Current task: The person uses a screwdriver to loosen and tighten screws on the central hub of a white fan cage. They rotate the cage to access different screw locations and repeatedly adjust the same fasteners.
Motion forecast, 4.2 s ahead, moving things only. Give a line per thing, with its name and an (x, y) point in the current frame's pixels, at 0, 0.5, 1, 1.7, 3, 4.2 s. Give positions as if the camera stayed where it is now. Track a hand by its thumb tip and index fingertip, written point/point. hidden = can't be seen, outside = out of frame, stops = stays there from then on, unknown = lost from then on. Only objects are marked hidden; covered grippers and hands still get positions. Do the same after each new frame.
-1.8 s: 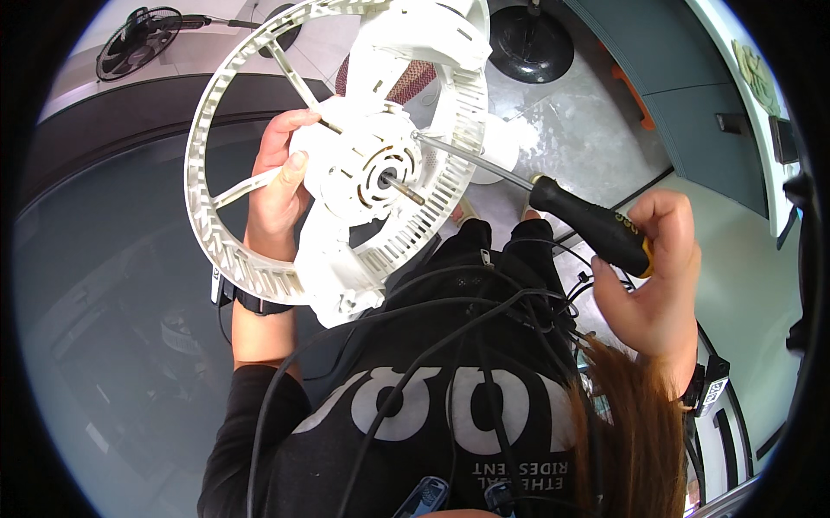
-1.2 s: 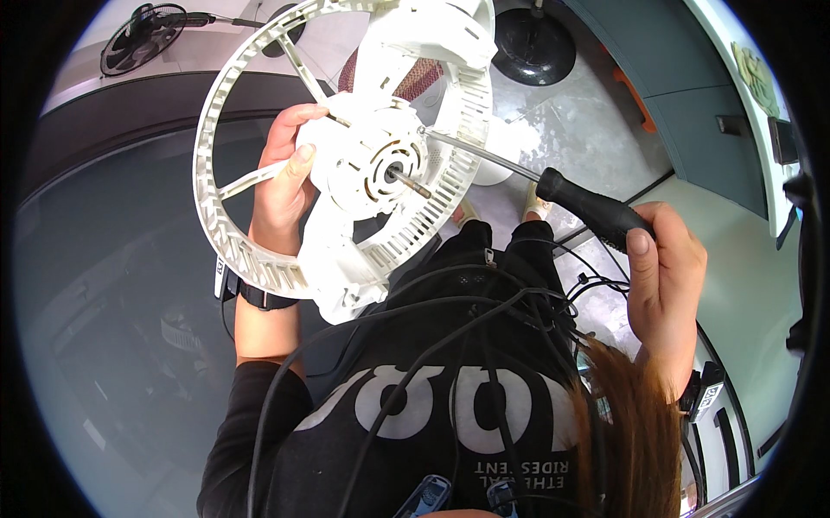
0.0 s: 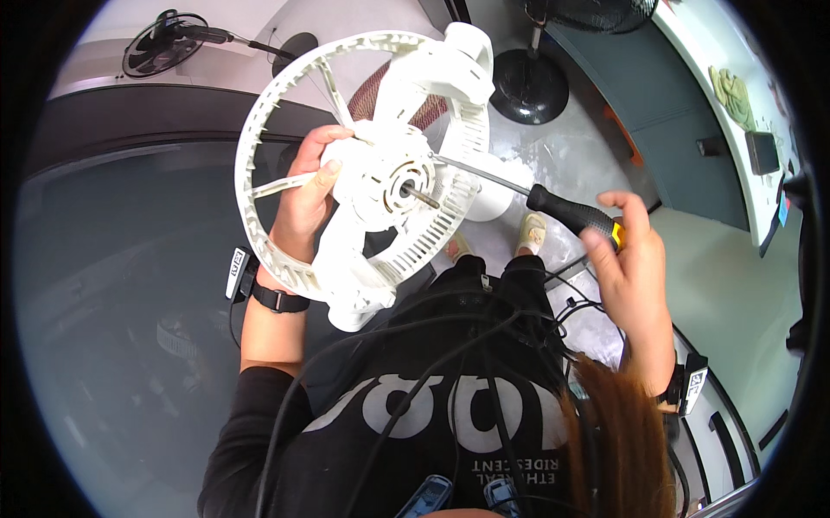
right hand: (584, 233)/(608, 210) (586, 232)/(609, 199) (579, 225)/(599, 209) (569, 251)/(594, 216) (580, 239)/(602, 214) (578, 239)/(590, 212)

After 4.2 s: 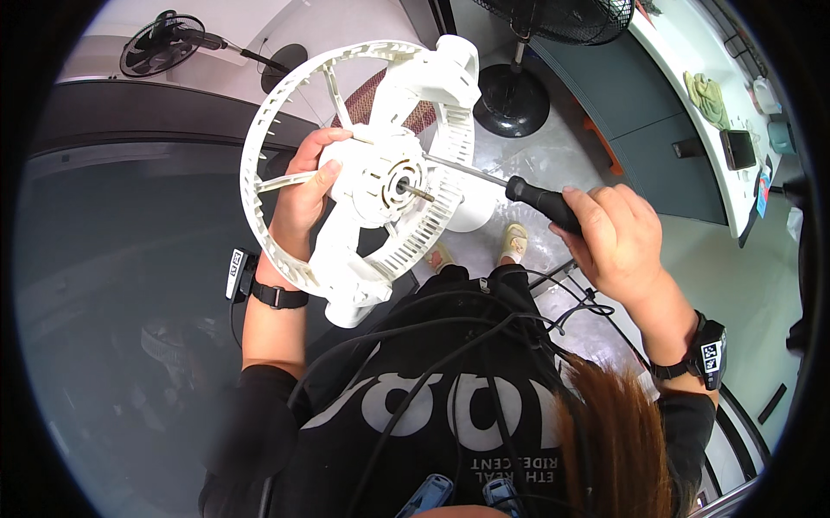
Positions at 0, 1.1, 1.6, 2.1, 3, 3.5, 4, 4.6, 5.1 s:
black and yellow screwdriver: (516, 189) (522, 194) (518, 198) (515, 200) (513, 202) (515, 196) (517, 195) (507, 212) (510, 199)
right hand: (562, 230)/(572, 203) (558, 202)/(563, 228) (553, 234)/(562, 205) (571, 246)/(562, 209) (563, 249)/(561, 215) (558, 213)/(565, 207) (564, 234)/(567, 201) (548, 242)/(548, 226) (560, 241)/(547, 211)

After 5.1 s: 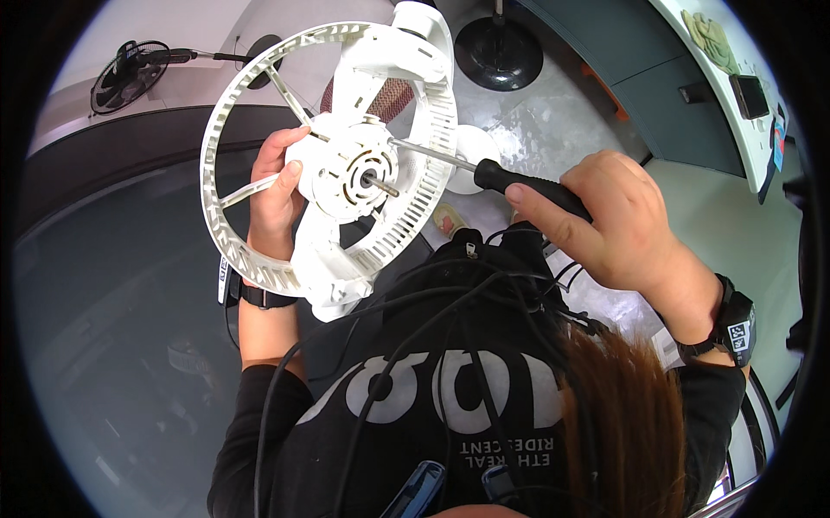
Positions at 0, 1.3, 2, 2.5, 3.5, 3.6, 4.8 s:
black and yellow screwdriver: (488, 175) (487, 157) (482, 165) (488, 165) (492, 169) (488, 168) (446, 207)
right hand: (554, 217)/(531, 186) (541, 161)/(540, 175) (531, 206)/(512, 177) (525, 186)/(524, 180) (537, 154)/(526, 170) (534, 156)/(525, 171) (519, 249)/(501, 227)

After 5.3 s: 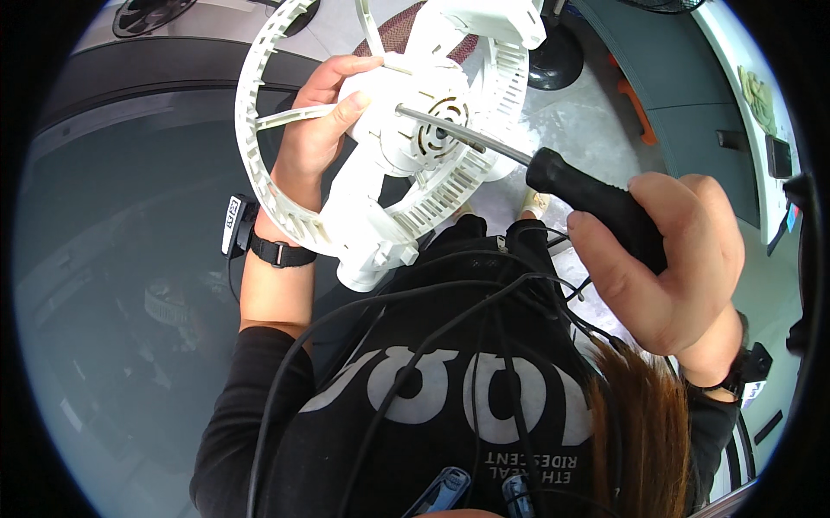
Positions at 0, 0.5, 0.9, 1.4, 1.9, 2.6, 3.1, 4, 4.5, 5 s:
white fan cage with motor hub: (399, 115) (400, 123) (401, 123) (401, 120) (401, 117) (390, 127) (392, 131) (392, 110) (395, 97) (394, 95)
black and yellow screwdriver: (539, 167) (538, 168) (540, 175) (539, 170) (536, 170) (542, 164) (529, 183) (555, 240) (540, 206) (537, 204)
left hand: (366, 100)/(381, 61) (377, 121)/(397, 62) (378, 124)/(395, 64) (379, 120)/(393, 64) (380, 120)/(394, 64) (387, 118)/(396, 69) (387, 119)/(403, 65) (361, 114)/(365, 51) (364, 108)/(374, 62) (363, 108)/(375, 69)
right hand: (606, 228)/(608, 212) (608, 238)/(582, 219) (610, 250)/(586, 229) (608, 245)/(582, 227) (610, 243)/(582, 220) (589, 220)/(605, 181) (582, 255)/(583, 211) (589, 293)/(604, 256) (572, 257)/(582, 225) (575, 255)/(576, 227)

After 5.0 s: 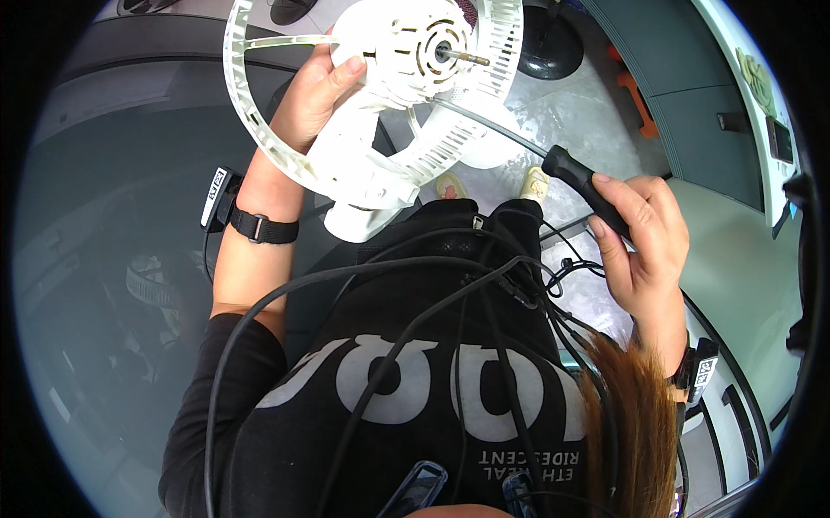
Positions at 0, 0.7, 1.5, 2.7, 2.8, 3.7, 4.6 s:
black and yellow screwdriver: (551, 158) (549, 151) (564, 143) (558, 142) (557, 143) (557, 146) (551, 149)
right hand: (593, 217)/(597, 180) (597, 205)/(600, 161) (631, 198)/(660, 170) (637, 194)/(655, 182) (639, 194)/(653, 178) (625, 202)/(650, 171) (598, 199)/(631, 199)

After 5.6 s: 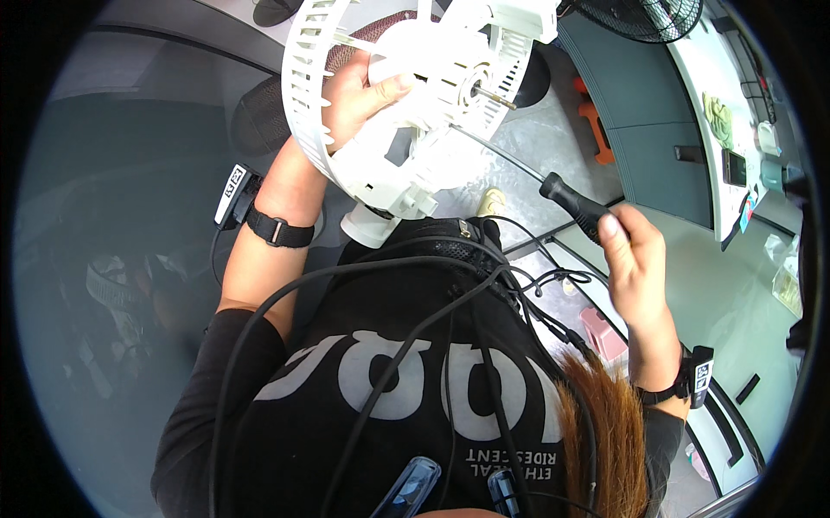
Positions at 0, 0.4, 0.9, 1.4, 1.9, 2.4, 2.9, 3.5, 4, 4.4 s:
black and yellow screwdriver: (547, 184) (548, 183) (549, 179) (548, 183) (551, 171) (545, 174) (538, 173) (538, 173) (540, 172) (531, 180)
right hand: (583, 231)/(604, 226) (584, 236)/(613, 214) (591, 236)/(616, 217) (580, 236)/(613, 213) (583, 224)/(608, 195) (581, 230)/(599, 200) (591, 186)/(578, 211) (579, 193)/(566, 212) (580, 217)/(597, 192) (571, 216)/(572, 217)

